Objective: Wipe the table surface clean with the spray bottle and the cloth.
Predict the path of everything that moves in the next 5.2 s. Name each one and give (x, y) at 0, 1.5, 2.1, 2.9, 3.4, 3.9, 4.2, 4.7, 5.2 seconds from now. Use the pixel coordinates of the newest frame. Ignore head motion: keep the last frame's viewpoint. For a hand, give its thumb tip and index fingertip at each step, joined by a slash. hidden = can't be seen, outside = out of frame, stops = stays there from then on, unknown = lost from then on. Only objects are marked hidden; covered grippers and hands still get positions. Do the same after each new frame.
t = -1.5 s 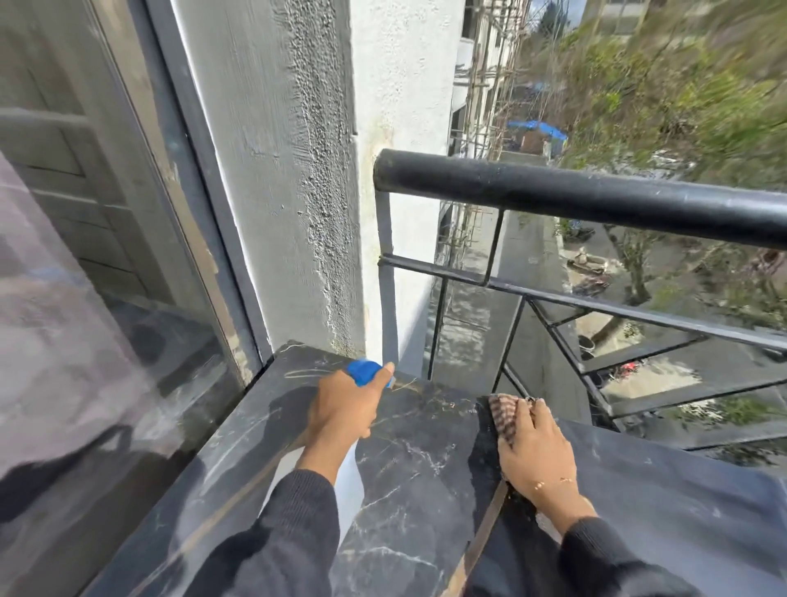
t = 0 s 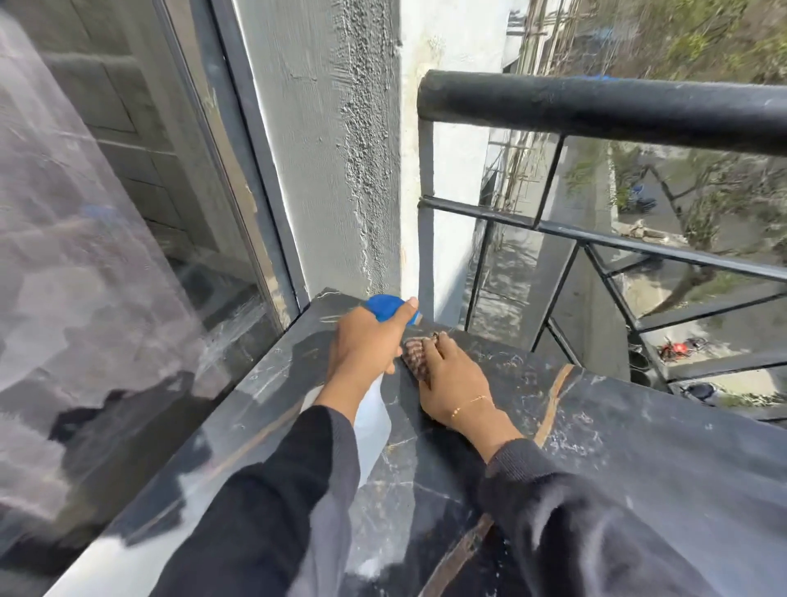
white spray bottle with blue nozzle: (370, 404) (274, 531) (278, 536) (246, 549) outside outside outside outside outside
brown checkered cloth: (417, 357) (466, 412) (445, 393) (322, 468) (535, 540) (512, 574) (429, 504) (397, 569) outside
left hand: (414, 295)/(401, 338) (325, 382)/(320, 418) (322, 391)/(327, 417) (295, 395)/(286, 427) (314, 554)/(305, 576) (206, 552)/(216, 570) (167, 536)/(191, 545) (124, 536)/(149, 572) (149, 546)/(170, 574)
right hand: (424, 375)/(430, 333) (470, 437)/(486, 408) (447, 419)/(460, 384) (337, 495)/(333, 440) (537, 532)/(525, 493) (526, 592)/(523, 543) (438, 535)/(453, 502) outside/(411, 554) outside/(275, 586)

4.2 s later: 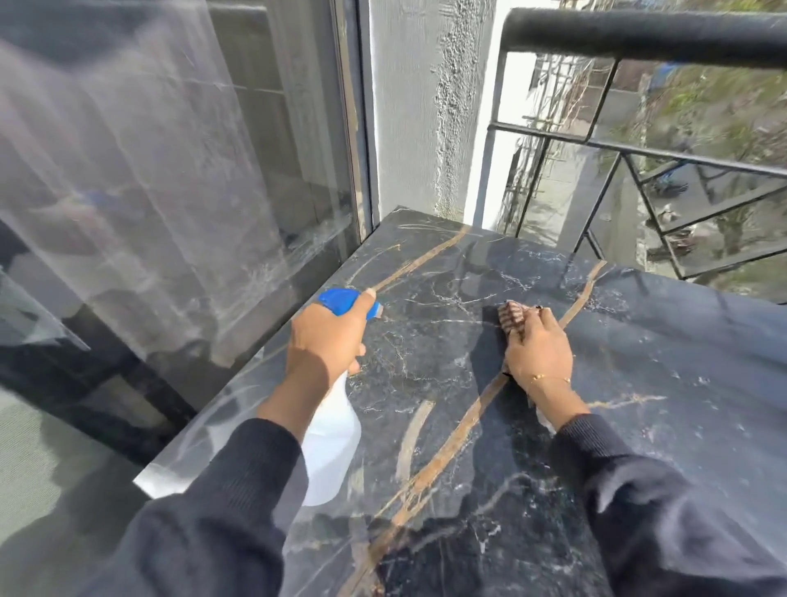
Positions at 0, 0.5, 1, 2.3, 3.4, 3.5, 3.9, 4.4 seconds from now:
white spray bottle with blue nozzle: (332, 412) (320, 407) (324, 407) (234, 512) (236, 443) (232, 442) (219, 451) outside
brown checkered cloth: (513, 320) (494, 353) (406, 376) (519, 381) (340, 419) (391, 415) (302, 404) (425, 408)
left hand: (369, 287)/(370, 309) (346, 281)/(360, 305) (363, 286)/(370, 310) (323, 378)/(293, 420) (276, 302)/(275, 350) (269, 301)/(281, 339) (257, 308)/(258, 356) (257, 483)/(225, 534)
right hand: (522, 334)/(529, 322) (503, 383)/(502, 347) (425, 396)/(412, 355) (527, 379)/(526, 353) (373, 462)/(364, 414) (410, 457)/(401, 410) (320, 421)/(311, 382) (439, 424)/(438, 384)

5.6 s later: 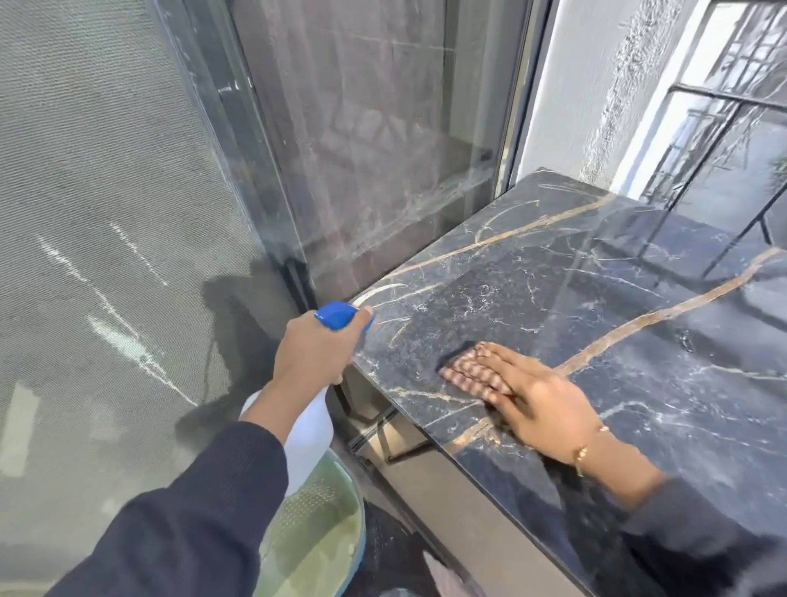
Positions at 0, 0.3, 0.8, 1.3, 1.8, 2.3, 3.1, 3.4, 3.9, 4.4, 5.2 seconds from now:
white spray bottle with blue nozzle: (310, 418) (321, 426) (336, 494) (347, 570) (333, 526) (325, 478) (341, 447) (372, 442) (483, 267) (561, 239) (507, 209)
brown checkered cloth: (475, 375) (422, 305) (543, 332) (575, 387) (531, 493) (438, 434) (478, 345) (427, 420) (755, 266) (753, 217) (706, 220)
left hand: (365, 303)/(358, 325) (377, 318)/(364, 353) (432, 381)/(408, 406) (449, 428)/(420, 465) (399, 374)/(393, 400) (382, 329)/(377, 356) (398, 301)/(391, 332) (437, 280)/(428, 318) (552, 120)/(541, 164) (629, 146)/(604, 181) (555, 141)/(539, 165)
right hand: (492, 400)/(483, 359) (427, 320)/(427, 289) (549, 344)/(546, 312) (588, 410)/(588, 369) (567, 532)/(549, 470) (472, 463)/(450, 410) (497, 362)/(487, 322) (434, 413)/(403, 387) (770, 229)/(739, 209) (765, 188)/(729, 193) (705, 202)/(703, 205)

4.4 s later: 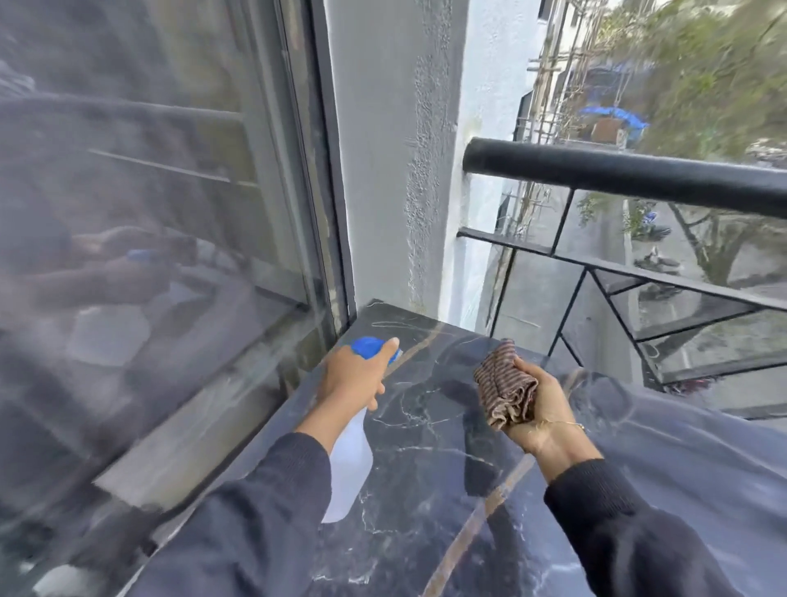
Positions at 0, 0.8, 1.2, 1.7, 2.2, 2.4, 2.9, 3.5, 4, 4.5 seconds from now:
white spray bottle with blue nozzle: (350, 441) (316, 382) (297, 377) (289, 379) (280, 386) (275, 386) (272, 386) (270, 386) (244, 485) (255, 479)
brown checkered cloth: (505, 386) (491, 358) (434, 334) (408, 337) (369, 339) (321, 341) (309, 344) (314, 361) (437, 389) (433, 407)
left hand: (393, 336)/(385, 364) (350, 305)/(343, 326) (312, 294)/(307, 321) (303, 296)/(297, 318) (298, 303)/(293, 325) (290, 304)/(287, 326) (284, 303)/(283, 322) (288, 304)/(287, 323) (291, 378)/(289, 406) (264, 362)/(263, 397)
right hand: (506, 361)/(485, 363) (485, 344)/(487, 343) (439, 340)/(448, 330) (417, 352)/(422, 334) (379, 354)/(386, 335) (332, 354)/(334, 329) (322, 353)/(321, 330) (314, 357)/(307, 345) (440, 377)/(429, 374) (437, 399)/(434, 386)

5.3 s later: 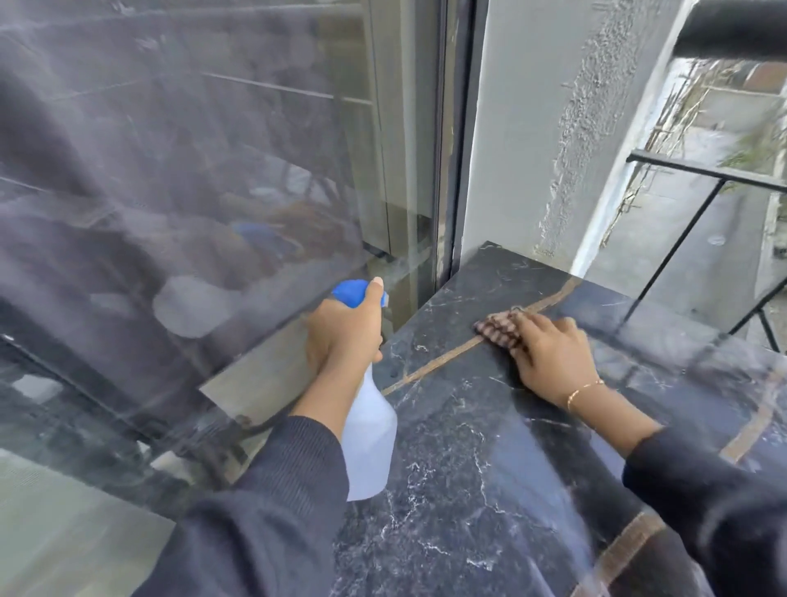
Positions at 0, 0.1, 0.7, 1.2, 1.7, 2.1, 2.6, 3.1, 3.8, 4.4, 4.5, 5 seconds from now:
white spray bottle with blue nozzle: (366, 404) (368, 402) (362, 398) (354, 400) (351, 407) (251, 533) (203, 548) (196, 545) (183, 561) outside outside outside
brown checkered cloth: (502, 329) (495, 293) (477, 293) (467, 337) (448, 375) (479, 360) (470, 349) (381, 447) (401, 395) (388, 437) (386, 438) (370, 406)
left hand: (373, 275)/(371, 306) (376, 275)/(373, 305) (373, 274)/(379, 305) (367, 274)/(376, 305) (373, 272)/(380, 302) (332, 371)/(328, 407) (254, 356)/(262, 397) (237, 357)/(257, 383) (227, 357)/(248, 387) (178, 452)/(198, 484) (141, 504)/(155, 542) (83, 575)/outside
right hand: (515, 349)/(513, 314) (503, 307)/(509, 277) (488, 305)/(491, 275) (479, 352)/(471, 315) (458, 390)/(450, 354) (489, 376)/(490, 340) (475, 359)/(482, 326) (407, 479)/(395, 426) (411, 408)/(412, 363) (402, 459)/(402, 409) (400, 459)/(402, 410) (380, 427)/(388, 384)

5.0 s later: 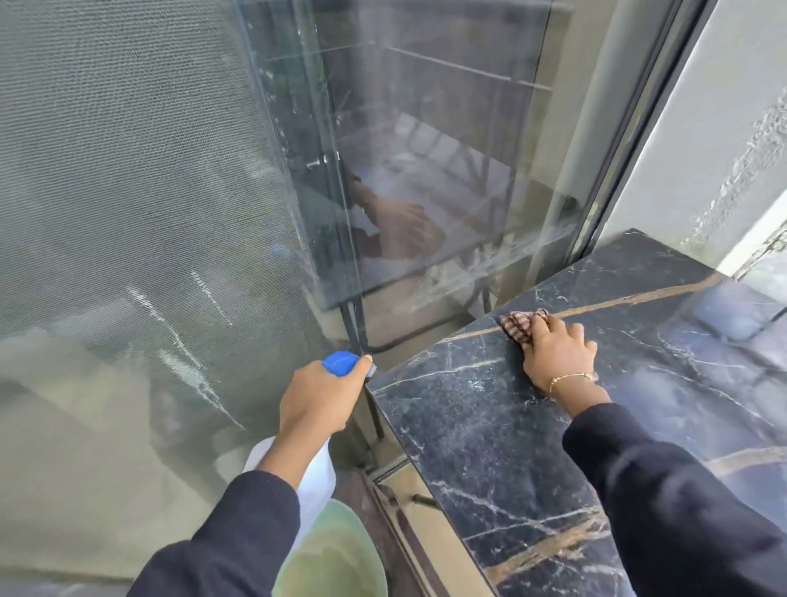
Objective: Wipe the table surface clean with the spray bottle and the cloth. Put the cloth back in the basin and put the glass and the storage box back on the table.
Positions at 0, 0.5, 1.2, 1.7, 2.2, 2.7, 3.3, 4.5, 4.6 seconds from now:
white spray bottle with blue nozzle: (316, 465) (316, 464) (301, 458) (267, 528) outside outside (245, 580) stops
brown checkered cloth: (519, 326) (451, 393) (434, 355) (371, 460) (333, 513) (325, 544) hidden hidden hidden
left hand: (366, 354)/(356, 379) (356, 348)/(358, 367) (333, 337)/(339, 359) (281, 396)/(291, 412) (224, 535)/(232, 573) outside unknown
right hand: (528, 341)/(536, 314) (467, 431)/(467, 391) (442, 368)/(443, 333) (370, 458)/(364, 431) (332, 489)/(315, 477) (331, 511)/(313, 511) unknown

